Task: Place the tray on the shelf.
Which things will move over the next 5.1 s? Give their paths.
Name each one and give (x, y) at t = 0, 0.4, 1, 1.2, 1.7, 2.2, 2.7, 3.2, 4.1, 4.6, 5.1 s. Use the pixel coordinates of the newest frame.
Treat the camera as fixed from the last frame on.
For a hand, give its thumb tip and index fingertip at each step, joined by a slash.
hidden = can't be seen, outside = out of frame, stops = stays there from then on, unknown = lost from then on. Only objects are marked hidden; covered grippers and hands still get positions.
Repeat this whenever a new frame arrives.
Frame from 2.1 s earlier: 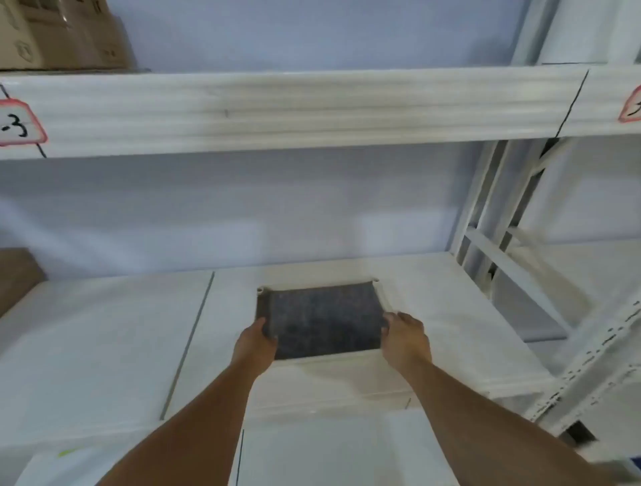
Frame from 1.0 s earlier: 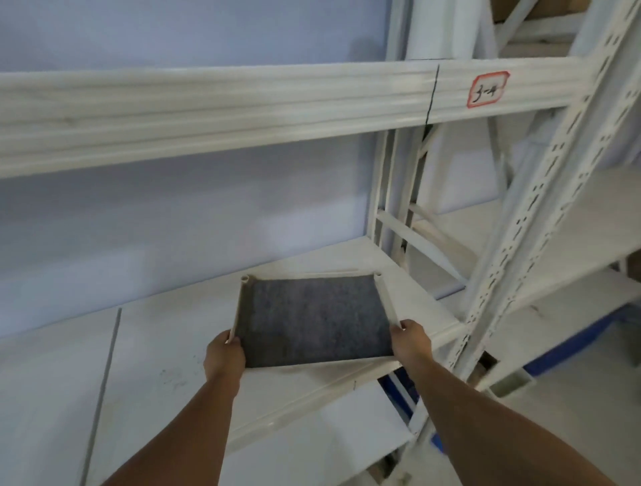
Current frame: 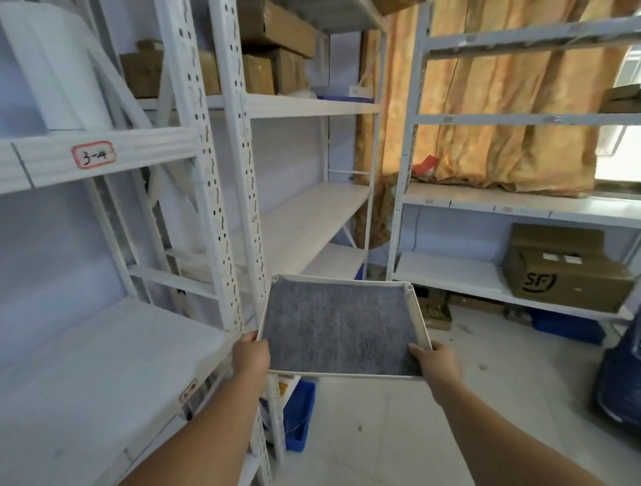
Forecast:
white tray with grey liner: (340, 327) (468, 286) (553, 239) (555, 223) (549, 200) (576, 188) (567, 170) (566, 128) (596, 97) (578, 99) (575, 102)
left hand: (261, 342)/(266, 332) (384, 300)/(380, 298) (474, 251)/(471, 251) (482, 236)/(482, 237) (487, 213)/(488, 215) (513, 201)/(520, 200) (513, 186)/(516, 185) (521, 141)/(523, 142) (540, 103)/(540, 104) (529, 102)/(528, 105) (524, 109)/(526, 107)
right hand: (410, 345)/(413, 350) (519, 310)/(518, 316) (626, 271)/(614, 273) (623, 252)/(614, 256) (605, 225)/(596, 229) (618, 215)/(609, 219) (606, 186)/(599, 191) (606, 140)/(600, 146) (619, 100)/(621, 98) (602, 100)/(602, 99) (598, 108)/(599, 109)

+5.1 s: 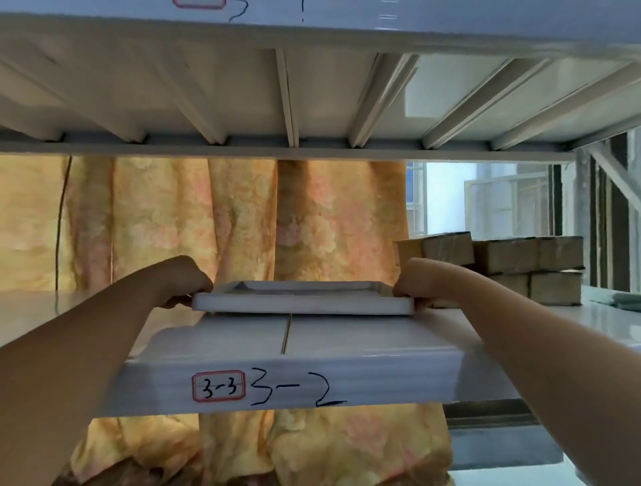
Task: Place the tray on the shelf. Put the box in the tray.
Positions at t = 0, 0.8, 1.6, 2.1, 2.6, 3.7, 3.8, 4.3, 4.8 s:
white tray with grey liner: (304, 298) (318, 303) (311, 305) stops
small brown cardboard box: (439, 251) (439, 251) (439, 251) (439, 251) (441, 254) (384, 248) (376, 251) (323, 253) (247, 274)
small brown cardboard box: (507, 255) (507, 255) (507, 255) (507, 255) (503, 258) (495, 256) (495, 257) (435, 229) (340, 248)
left hand: (197, 298)/(192, 295) (230, 283)/(225, 281) (463, 205)/(449, 213) (477, 223)/(449, 220) (473, 239)/(451, 250) (416, 231)/(399, 237) (411, 237)/(390, 243) (359, 240)/(333, 245) (285, 257)/(253, 263)
right hand: (400, 295)/(405, 300) (401, 287)/(408, 287) (488, 222)/(479, 217) (487, 225)/(487, 247) (473, 239)/(481, 234) (468, 235)/(482, 227) (463, 244)/(479, 235) (412, 213)/(427, 220) (316, 236)/(335, 241)

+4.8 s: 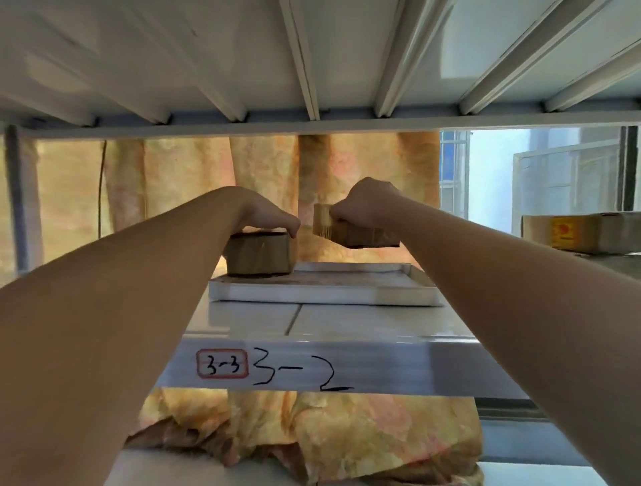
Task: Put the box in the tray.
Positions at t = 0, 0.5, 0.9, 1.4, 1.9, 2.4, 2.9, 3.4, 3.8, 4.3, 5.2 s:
small brown cardboard box: (259, 253) (262, 269) (258, 269) (257, 268) (259, 266) (264, 265) (262, 264) (256, 262) stops
small brown cardboard box: (356, 225) (341, 255) (331, 264) (326, 268) (324, 267) (323, 265) (315, 265) stops
left hand: (298, 235)/(267, 242) (301, 249)/(275, 257) (302, 242)/(270, 253) (265, 286)/(273, 243) (270, 280)/(275, 239) (272, 281)/(272, 243) (269, 277)/(274, 241) (293, 252)/(282, 225) (370, 211)/(369, 205) (518, 228)/(498, 233) (521, 260)/(507, 268)
right hand: (332, 213)/(352, 219) (315, 237)/(329, 240) (303, 248)/(322, 246) (292, 249)/(314, 244) (288, 243)/(315, 239) (318, 277)/(306, 248) (320, 278)/(304, 248) (303, 254)/(309, 219) (378, 181)/(400, 201) (541, 214)/(553, 194) (567, 215)/(602, 201)

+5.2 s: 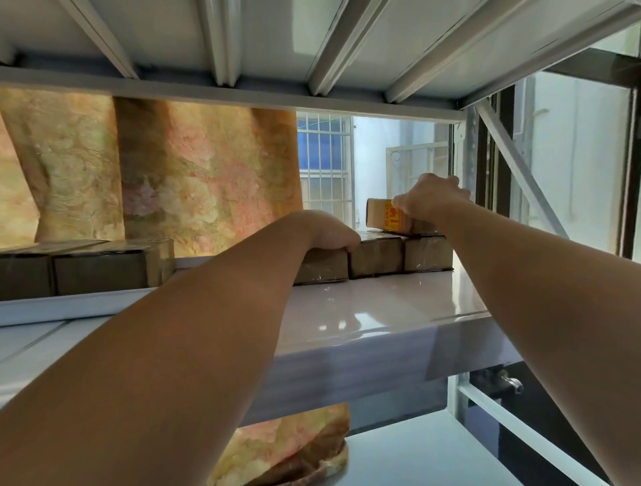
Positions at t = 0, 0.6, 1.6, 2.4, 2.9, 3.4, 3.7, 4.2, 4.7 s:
small cardboard box with yellow sticker: (411, 217) (409, 217) (259, 157) (222, 203) (233, 208) (238, 214) (236, 217) (229, 221) (169, 204)
small brown cardboard box: (319, 263) (311, 259) (210, 217) (187, 267) (182, 264) (185, 265) (173, 258) stops
left hand: (350, 246)/(340, 255) (342, 229)/(313, 222) (248, 179)/(219, 181) (247, 243)/(222, 238) (222, 276)/(237, 240) (197, 272)/(233, 234) (165, 280)/(203, 232) (148, 280)/(184, 231) (147, 265)/(152, 217)
right hand: (394, 200)/(421, 187) (391, 210)/(419, 196) (264, 137)/(296, 157) (225, 184)/(260, 180) (235, 188)/(279, 179) (240, 193)/(280, 187) (237, 197)/(275, 192) (225, 199)/(266, 196) (162, 184)/(212, 179)

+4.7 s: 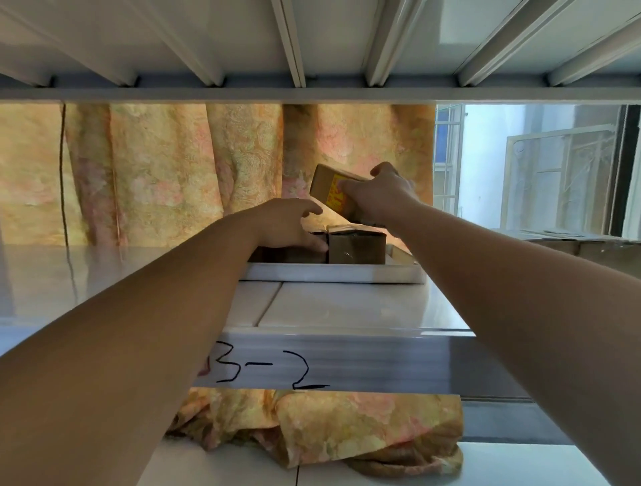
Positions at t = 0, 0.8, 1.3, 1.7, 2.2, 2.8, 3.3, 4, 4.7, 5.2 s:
small cardboard box with yellow sticker: (348, 195) (279, 211) (259, 207) (258, 209) (255, 208) (246, 207) stops
small cardboard box with white label: (549, 243) (549, 243) (549, 243) (549, 243) (549, 243) (549, 243) (549, 243) (549, 243) (560, 253) (567, 218)
left hand: (328, 246)/(325, 206) (241, 261)/(226, 200) (247, 259)/(213, 212) (251, 247)/(213, 217) (219, 211)/(224, 171) (312, 160)/(324, 150) (460, 194)/(462, 165) (578, 267)/(561, 237) (546, 256)/(561, 227) (549, 226)/(557, 197)
right hand: (339, 178)/(371, 174) (222, 193)/(275, 187) (216, 209)/(249, 192) (217, 211)/(252, 190) (221, 213)/(253, 199) (349, 185)/(343, 174) (517, 197)/(503, 179) (565, 217)/(580, 226) (572, 241)/(571, 250) (571, 221)/(597, 222)

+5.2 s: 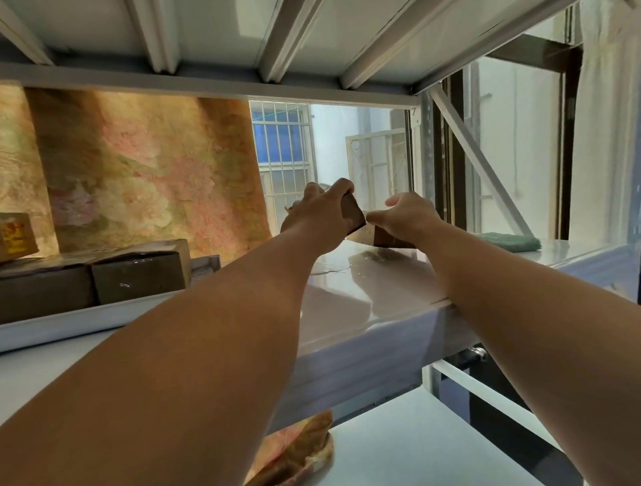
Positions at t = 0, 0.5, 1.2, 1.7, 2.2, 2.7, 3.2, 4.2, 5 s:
small cardboard box with white label: (335, 212) (338, 194) (330, 213) (300, 194) (311, 180) (333, 192) (337, 172) (294, 160) (107, 139)
small cardboard box with white label: (386, 231) (379, 218) (374, 216) (374, 212) (393, 238) (397, 240) (394, 227) (385, 188) (222, 154)
left hand: (346, 218)/(348, 190) (352, 184)/(343, 152) (328, 171)/(328, 198) (336, 182)/(267, 173) (345, 180)/(277, 155) (368, 211)/(311, 152) (370, 197)/(312, 146) (331, 164)/(256, 156) (170, 147)/(90, 86)
right hand: (363, 211)/(385, 209) (360, 195)/(375, 204) (349, 204)/(368, 183) (355, 200)/(377, 205) (373, 225)/(400, 215) (378, 227)/(400, 219) (372, 224)/(397, 195) (372, 195)/(398, 171) (205, 156)/(245, 122)

